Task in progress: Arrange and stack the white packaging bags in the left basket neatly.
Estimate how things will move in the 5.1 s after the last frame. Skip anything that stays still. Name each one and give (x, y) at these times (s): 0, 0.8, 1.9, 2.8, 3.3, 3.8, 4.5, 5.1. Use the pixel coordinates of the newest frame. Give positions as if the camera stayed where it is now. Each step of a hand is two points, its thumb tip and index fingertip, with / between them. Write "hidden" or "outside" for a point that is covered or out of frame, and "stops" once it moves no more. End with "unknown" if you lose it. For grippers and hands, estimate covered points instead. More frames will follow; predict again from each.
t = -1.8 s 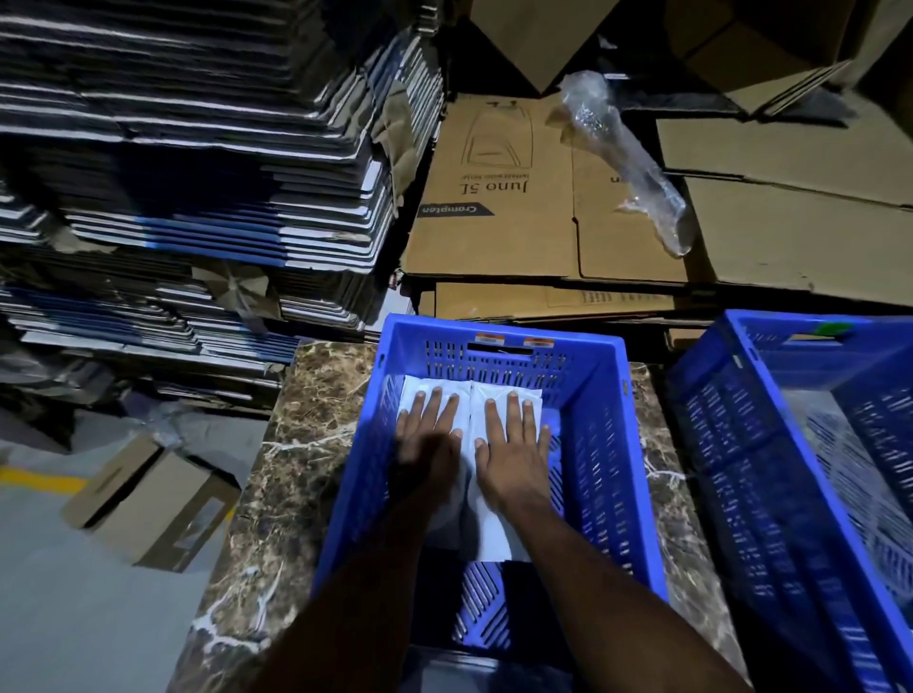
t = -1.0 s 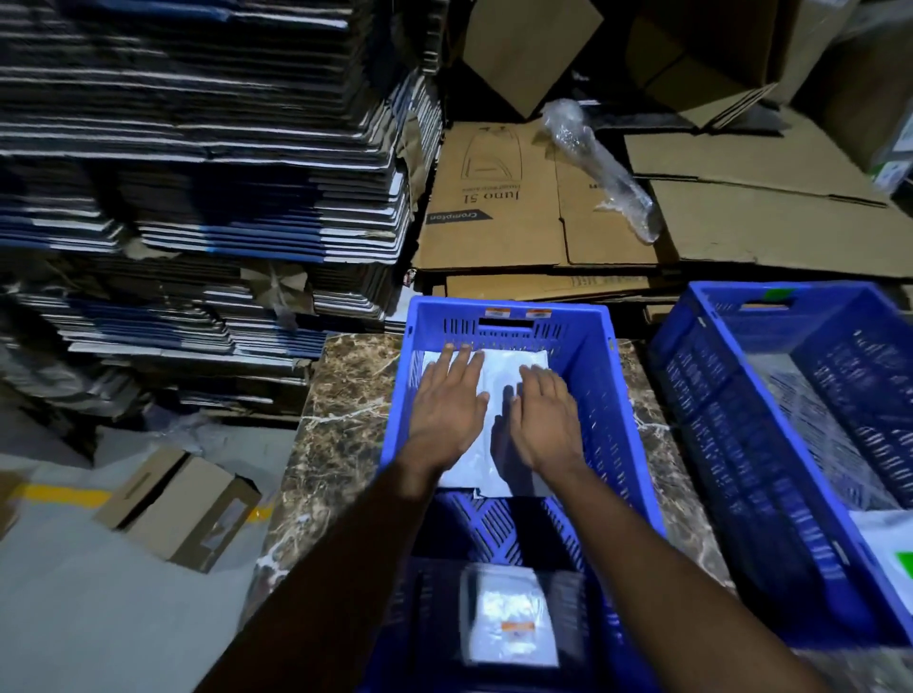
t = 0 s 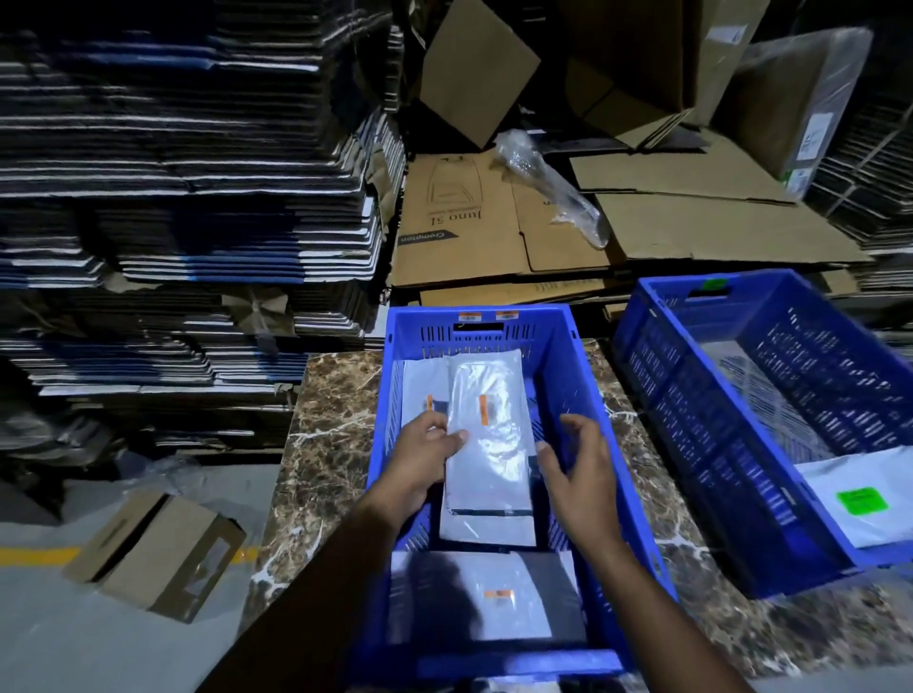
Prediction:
white bag with orange label and black strip: (488, 433) (430, 404) stops
white bag with orange label: (488, 596) (488, 596) (488, 596) (488, 596) (488, 596) (488, 596) (479, 569) (479, 517)
left hand: (464, 434)/(452, 434) (407, 390)/(395, 349) (407, 380)/(394, 344) (404, 384)/(395, 351) (408, 391)/(396, 356) (401, 388)/(391, 347) (400, 390)/(392, 358) (398, 387)/(393, 356)
right hand: (545, 445)/(561, 421) (450, 407)/(449, 398) (412, 395)/(419, 363) (413, 390)/(423, 364) (408, 406)/(420, 373) (447, 392)/(444, 384) (476, 543)/(489, 540) (495, 470)/(498, 473)

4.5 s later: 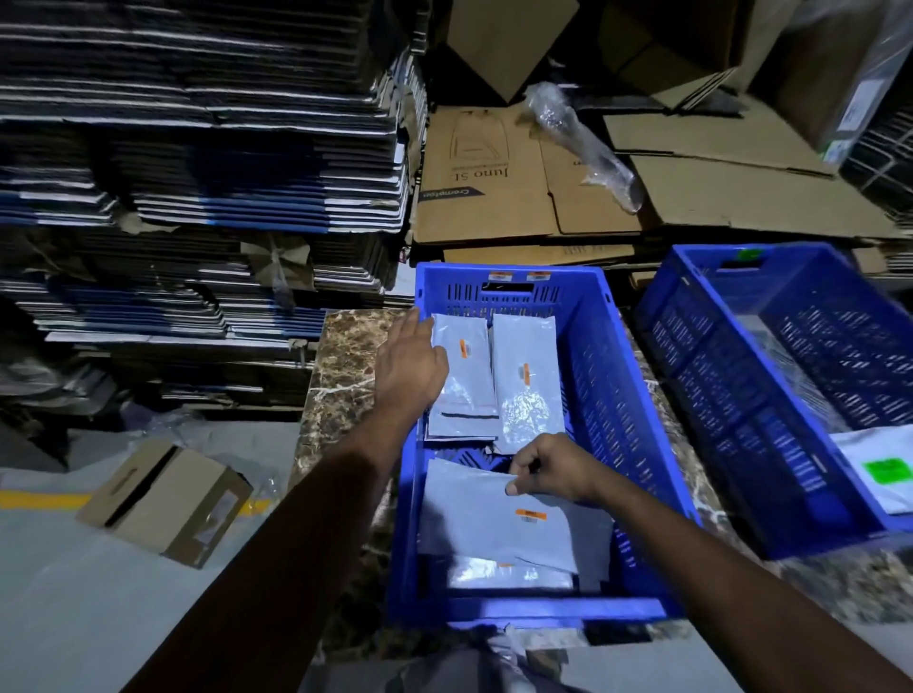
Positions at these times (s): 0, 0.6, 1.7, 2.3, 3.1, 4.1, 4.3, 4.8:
white bag with orange label: (514, 522) (516, 470) (529, 364) (541, 348) stops
left hand: (434, 345)/(424, 313) (433, 342)/(426, 311) (434, 343)/(428, 307) (453, 355)/(455, 322) (482, 372)/(476, 340) (476, 388)/(469, 356) (476, 390)/(470, 358) (508, 407)/(497, 401)
right hand: (508, 498)/(522, 495) (529, 428)/(531, 431) (498, 358)/(503, 329) (495, 365)/(497, 338) (504, 367)/(504, 336) (511, 391)/(517, 356) (511, 391)/(515, 356) (546, 388)/(545, 384)

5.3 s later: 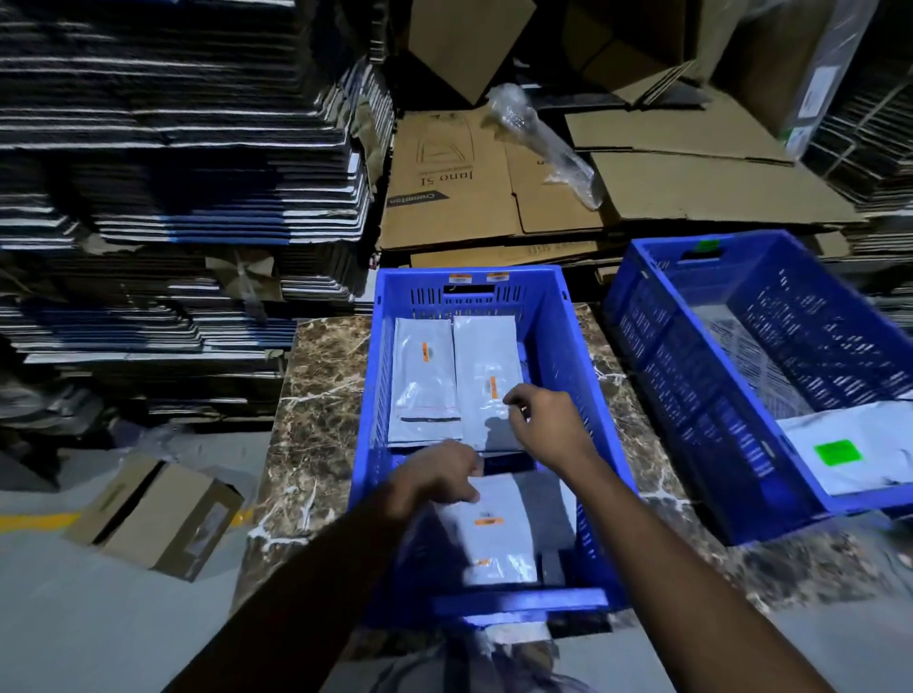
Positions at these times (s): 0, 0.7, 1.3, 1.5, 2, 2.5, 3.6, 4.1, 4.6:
white bag with orange label: (499, 514) (466, 377) (432, 370) (422, 373) stops
white bag with orange label and black strip: (499, 570) (499, 570) (499, 570) (499, 570) (499, 570) (499, 570) (499, 570) (481, 555) (491, 389)
left hand: (477, 494)/(469, 481) (414, 363)/(410, 328) (375, 346)/(373, 297) (376, 346)/(374, 302) (379, 339)/(375, 296) (387, 343)/(379, 314) (395, 341)/(389, 312) (402, 343)/(394, 316) (399, 342)/(395, 318)
right hand: (516, 409)/(506, 401) (480, 375)/(478, 349) (450, 365)/(445, 339) (445, 380)/(442, 356) (404, 358)/(412, 325) (397, 366)/(403, 337) (455, 482)/(461, 481) (479, 550)/(468, 526) (507, 368)/(508, 355)

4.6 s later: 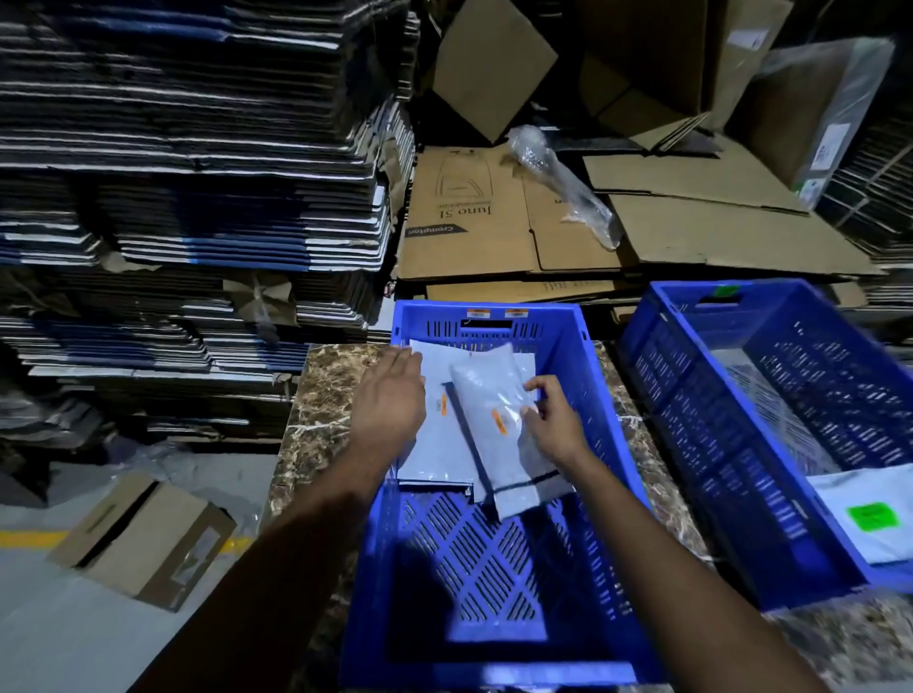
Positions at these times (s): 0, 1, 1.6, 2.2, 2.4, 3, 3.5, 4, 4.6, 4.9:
white bag with orange label and black strip: (506, 429) (501, 402) stops
left hand: (416, 377)/(413, 351) (458, 391)/(454, 359) (457, 397)/(453, 370) (456, 397)/(451, 378) (458, 386)/(452, 358) (455, 384)/(455, 363) (454, 385)/(451, 364) (456, 426)/(451, 390) (460, 411)/(450, 378) (451, 446)/(449, 400)
right hand: (526, 409)/(527, 395) (482, 393)/(490, 355) (478, 404)/(481, 373) (487, 377)/(503, 351) (492, 373)/(518, 353) (481, 395)/(484, 367) (479, 394)/(479, 366) (492, 428)/(494, 388) (482, 436)/(494, 375) (516, 504)/(499, 397)

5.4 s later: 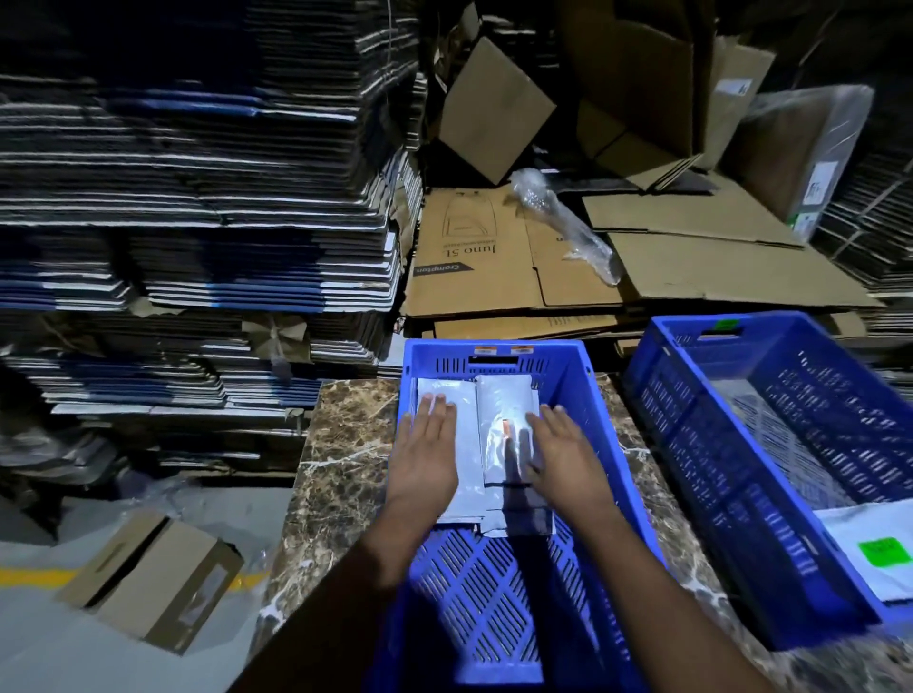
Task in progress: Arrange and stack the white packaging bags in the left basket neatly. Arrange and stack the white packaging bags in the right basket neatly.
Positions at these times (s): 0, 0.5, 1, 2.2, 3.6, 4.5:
blue basket with orange stickers: (511, 522) (504, 519) (481, 507) (441, 500) stops
blue basket with green sticker: (778, 464) (778, 464) (778, 464) (724, 473) (685, 491) (685, 491)
white bag with green label: (874, 549) (874, 549) (874, 549) (874, 549) (733, 466) (596, 450)
left hand: (439, 444)/(444, 396) (387, 461)/(389, 420) (421, 437)/(406, 399) (736, 480)/(716, 429) (624, 403)/(606, 368) (615, 385)/(596, 356)
right hand: (521, 460)/(530, 407) (616, 502)/(616, 445) (603, 476)/(615, 442) (799, 586)/(766, 547) (769, 460)/(761, 454) (616, 427)/(623, 401)

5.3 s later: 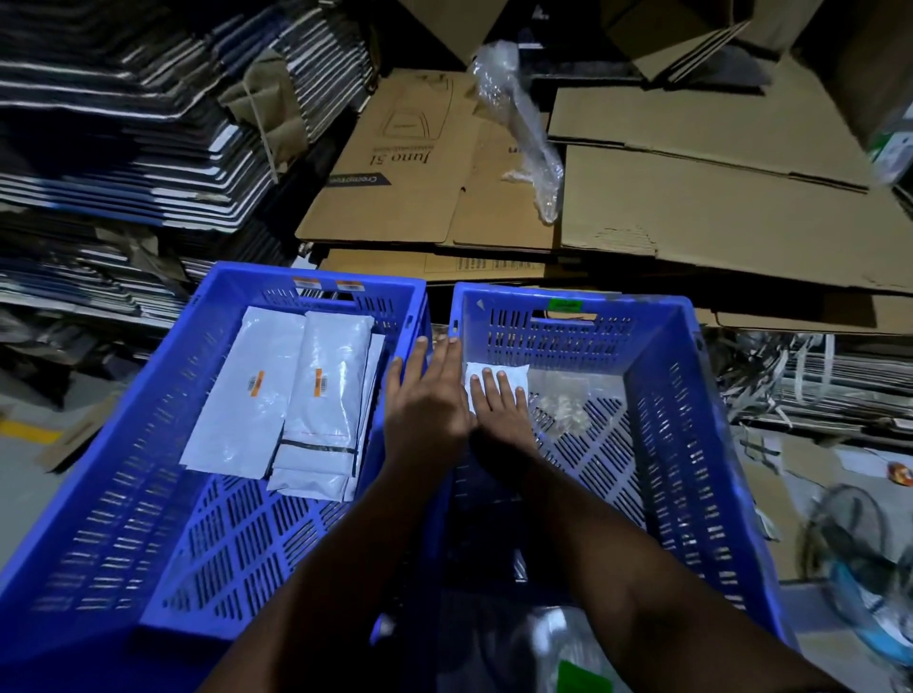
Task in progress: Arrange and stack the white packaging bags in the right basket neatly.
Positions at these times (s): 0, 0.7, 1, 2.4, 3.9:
white bag with green label and black strip: (549, 650) (549, 650) (549, 650) (499, 417) (498, 407)
left hand: (455, 388)/(450, 343) (457, 379)/(451, 341) (457, 381)/(450, 338) (463, 375)/(465, 327) (467, 379)/(463, 341)
right hand: (469, 416)/(479, 374) (478, 422)/(508, 389) (507, 458)/(521, 451) (507, 416)/(539, 402) (468, 422)/(486, 381)

